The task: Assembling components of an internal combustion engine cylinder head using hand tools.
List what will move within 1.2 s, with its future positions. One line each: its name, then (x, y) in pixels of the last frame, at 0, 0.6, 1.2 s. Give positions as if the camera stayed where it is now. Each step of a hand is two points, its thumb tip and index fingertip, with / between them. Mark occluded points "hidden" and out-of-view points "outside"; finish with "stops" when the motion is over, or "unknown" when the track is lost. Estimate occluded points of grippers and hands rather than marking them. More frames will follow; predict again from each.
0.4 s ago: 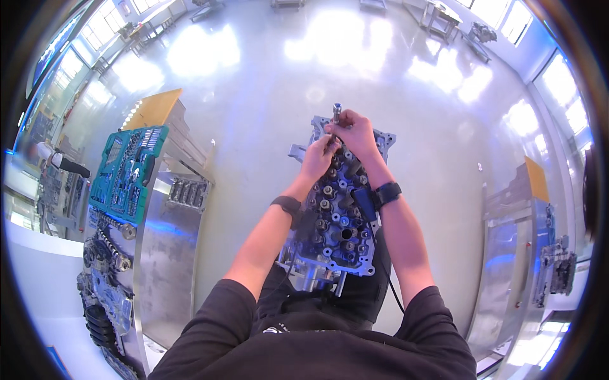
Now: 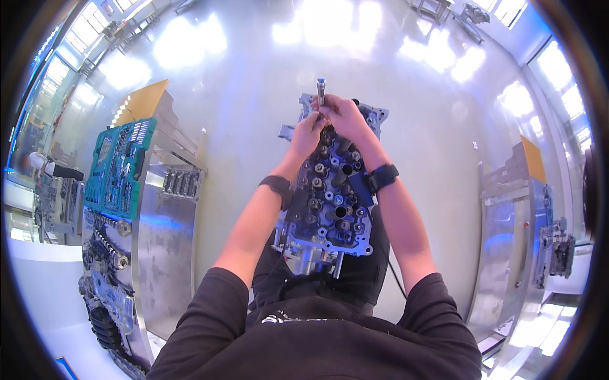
silver socket extension tool: (321, 95) (327, 92) (333, 90)
right hand: (324, 104)/(317, 97) (322, 103)/(332, 102) (320, 104)/(327, 100)

